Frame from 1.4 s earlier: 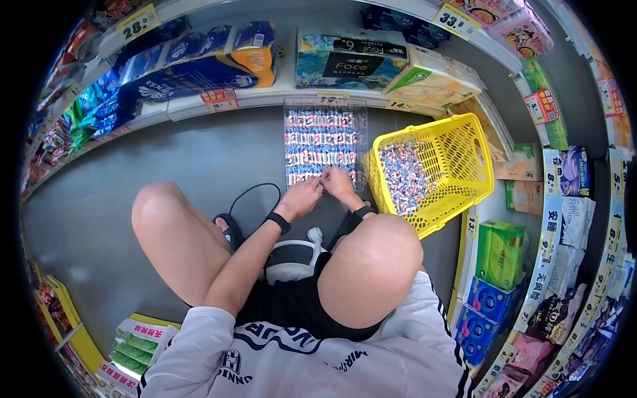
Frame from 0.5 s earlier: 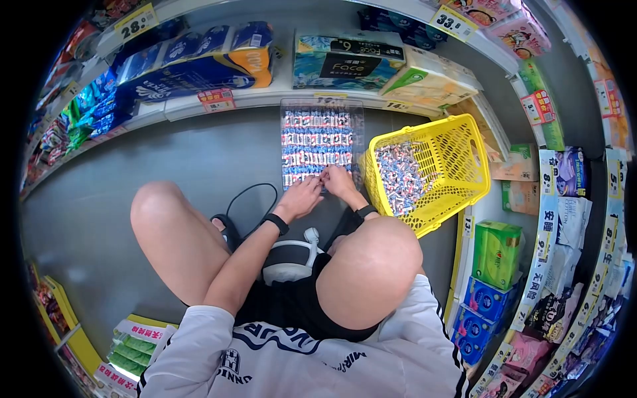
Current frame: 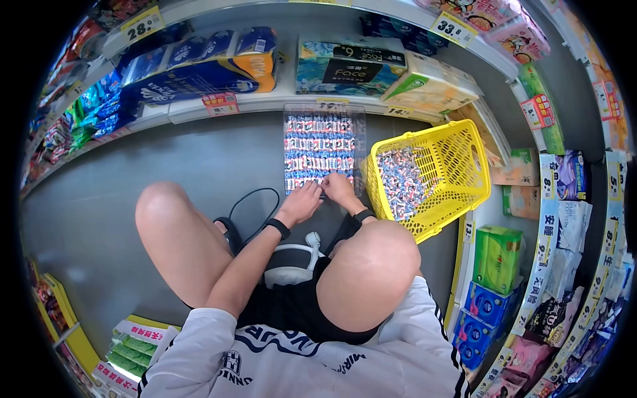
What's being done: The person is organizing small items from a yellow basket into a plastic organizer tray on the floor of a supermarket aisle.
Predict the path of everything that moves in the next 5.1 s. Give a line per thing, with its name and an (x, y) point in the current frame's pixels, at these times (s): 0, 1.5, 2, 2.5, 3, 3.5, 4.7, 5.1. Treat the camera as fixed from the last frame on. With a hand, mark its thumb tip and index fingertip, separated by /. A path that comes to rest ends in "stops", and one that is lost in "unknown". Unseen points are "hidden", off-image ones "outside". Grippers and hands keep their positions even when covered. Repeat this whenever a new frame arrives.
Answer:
left hand: (322, 199)/(317, 188) (321, 201)/(320, 188) (371, 193)/(367, 188) (408, 194)/(406, 191) (398, 182)/(396, 180) (400, 171)/(401, 161) (401, 185)/(405, 181) (399, 170)/(408, 171)
right hand: (324, 184)/(325, 184) (332, 175)/(329, 170) (390, 176)/(387, 171) (419, 176)/(416, 168) (414, 172)/(409, 161) (404, 167)/(401, 153) (413, 179)/(409, 176) (412, 162)/(409, 163)

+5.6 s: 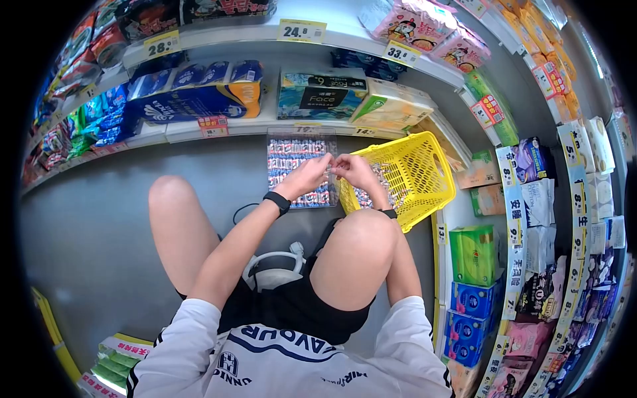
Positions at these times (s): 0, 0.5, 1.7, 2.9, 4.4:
small blue, white and red wrapped candy: (332, 164) (312, 178) (305, 192) (301, 197) hidden
left hand: (327, 174)/(329, 160) (312, 179)/(310, 172) (293, 195)/(299, 187) (290, 203)/(294, 197) (364, 176)/(369, 171)
right hand: (331, 167)/(334, 165) (315, 176)/(318, 172) (304, 197)/(306, 195) (301, 198)/(305, 196) (376, 173)/(375, 172)

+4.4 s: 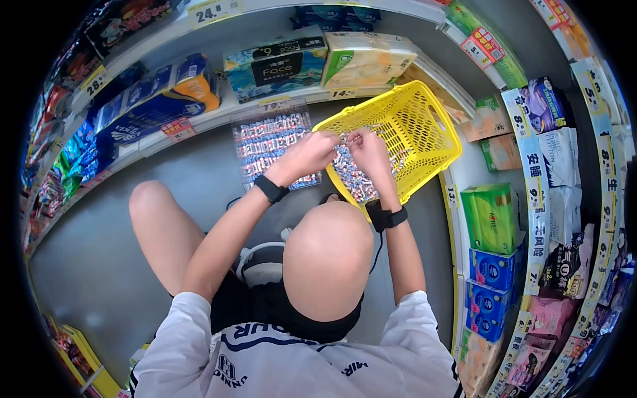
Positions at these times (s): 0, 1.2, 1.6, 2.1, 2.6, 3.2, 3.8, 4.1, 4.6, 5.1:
small blue, white and red wrapped candy: hidden hidden hidden (356, 146) (332, 146) (289, 160) (280, 169) (283, 172) (289, 177) (289, 178)
left hand: (334, 148)/(340, 141) (348, 154)/(345, 151) (346, 152)/(342, 150) (341, 150)/(341, 149) (328, 152)/(329, 142) (283, 162)/(284, 152) (277, 171)/(279, 163) (279, 172)/(282, 164) (274, 183)/(286, 169) (272, 189)/(284, 174)
right hand: (351, 141)/(350, 139) (340, 170)/(341, 166) (340, 165)/(342, 162) (350, 151)/(351, 151) (338, 147)/(339, 146) (294, 158)/(297, 155) (280, 174)/(287, 167) (281, 175)/(287, 170) (288, 179)/(293, 177) (287, 180)/(291, 178)

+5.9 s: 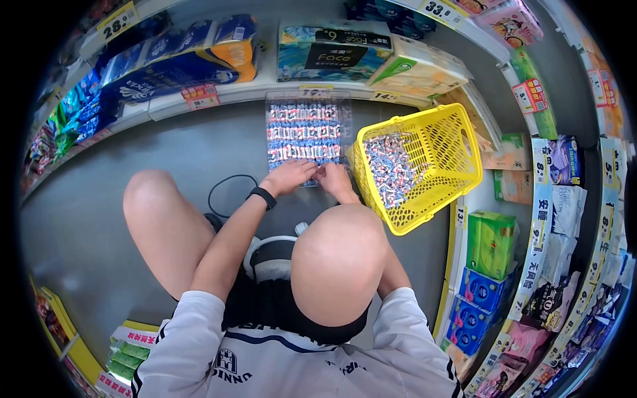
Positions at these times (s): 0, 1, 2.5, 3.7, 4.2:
left hand: (297, 181)/(315, 167) (364, 163)/(366, 161) (382, 159)/(380, 157) (388, 164)/(390, 161) (380, 154)/(386, 150)
right hand: (316, 173)/(321, 170) (341, 188)/(336, 182) (372, 157)/(375, 150) (390, 160)/(394, 151) (382, 168)/(387, 160)

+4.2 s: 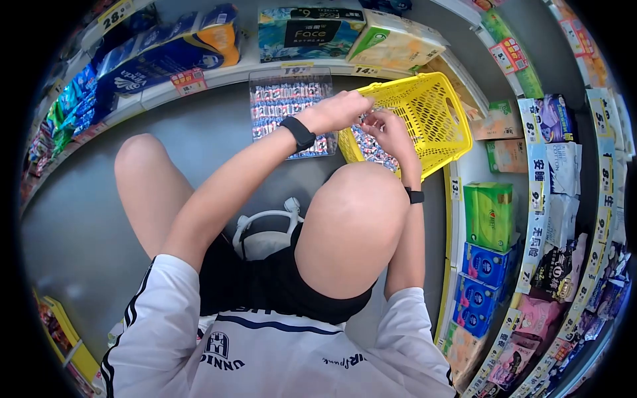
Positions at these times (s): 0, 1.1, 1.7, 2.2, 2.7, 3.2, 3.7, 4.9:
small blue, white and red wrapped candy: (366, 115) (305, 134) (309, 140) (306, 141) (306, 141) (306, 142) hidden hidden
left hand: (358, 112)/(364, 108) (297, 130)/(300, 130) (305, 134)/(306, 133) (302, 134)/(303, 130) (300, 136)/(303, 133) (301, 139)/(302, 134) (316, 113)/(313, 109) (375, 116)/(375, 115)
right hand: (363, 127)/(367, 120) (306, 143)/(312, 143) (312, 146)/(312, 148) (307, 146)/(308, 146) (304, 148)/(307, 146) (305, 148)/(310, 145) (317, 142)/(318, 142) (378, 126)/(378, 122)

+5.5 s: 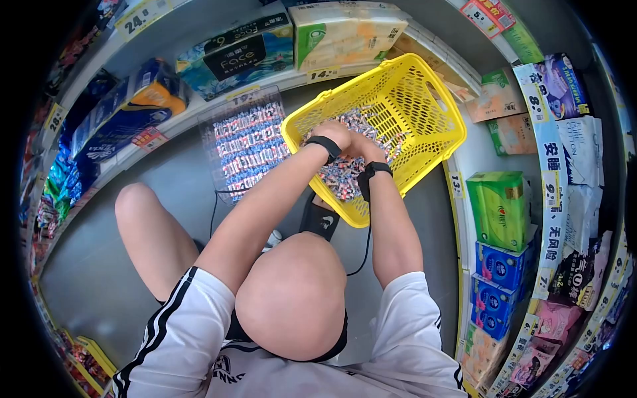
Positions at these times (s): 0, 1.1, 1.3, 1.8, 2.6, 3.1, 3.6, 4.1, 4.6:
small blue, white and red wrapped candy: hidden hidden hidden (342, 141) (285, 149) (260, 166) (258, 172) (272, 173) (273, 173)
left hand: (338, 146)/(335, 139) (341, 138)/(332, 134) (343, 140)/(333, 132) (329, 137)/(332, 131) (273, 141)/(267, 138) (248, 158)/(248, 155) (247, 166)/(248, 163) (261, 168)/(264, 164) (268, 166)/(271, 162)
right hand: (338, 153)/(338, 144) (334, 154)/(339, 143) (338, 154)/(343, 148) (337, 150)/(339, 149) (291, 154)/(297, 147) (265, 169)/(268, 160) (266, 176)/(268, 170) (277, 180)/(281, 176) (274, 178)/(280, 172)

